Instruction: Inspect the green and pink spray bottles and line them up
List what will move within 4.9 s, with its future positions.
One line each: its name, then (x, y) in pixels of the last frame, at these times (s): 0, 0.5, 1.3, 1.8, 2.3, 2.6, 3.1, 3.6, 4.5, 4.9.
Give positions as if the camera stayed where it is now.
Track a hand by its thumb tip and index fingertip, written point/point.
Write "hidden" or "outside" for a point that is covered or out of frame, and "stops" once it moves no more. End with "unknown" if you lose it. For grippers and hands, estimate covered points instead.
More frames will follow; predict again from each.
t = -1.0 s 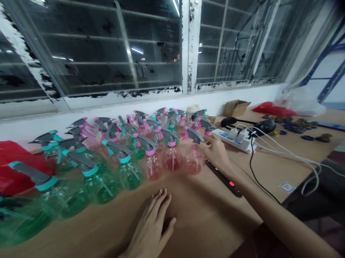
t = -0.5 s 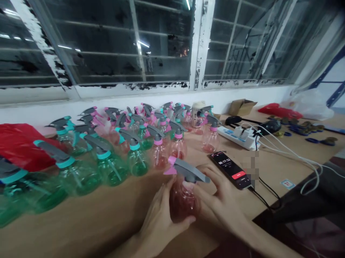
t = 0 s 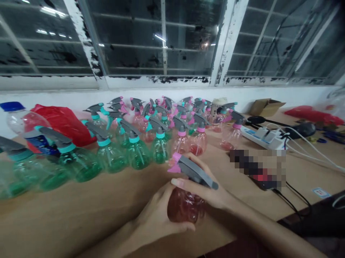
pink spray bottle with grey trigger head: (188, 194) (169, 197) (165, 174) (160, 172) stops
left hand: (194, 228)/(185, 180) (165, 241)/(165, 184) (156, 209)/(152, 182) (155, 208)/(154, 183) stops
right hand: (177, 185)/(177, 166) (161, 178)/(160, 174) (158, 159)/(156, 157) (153, 160)/(147, 151) unknown

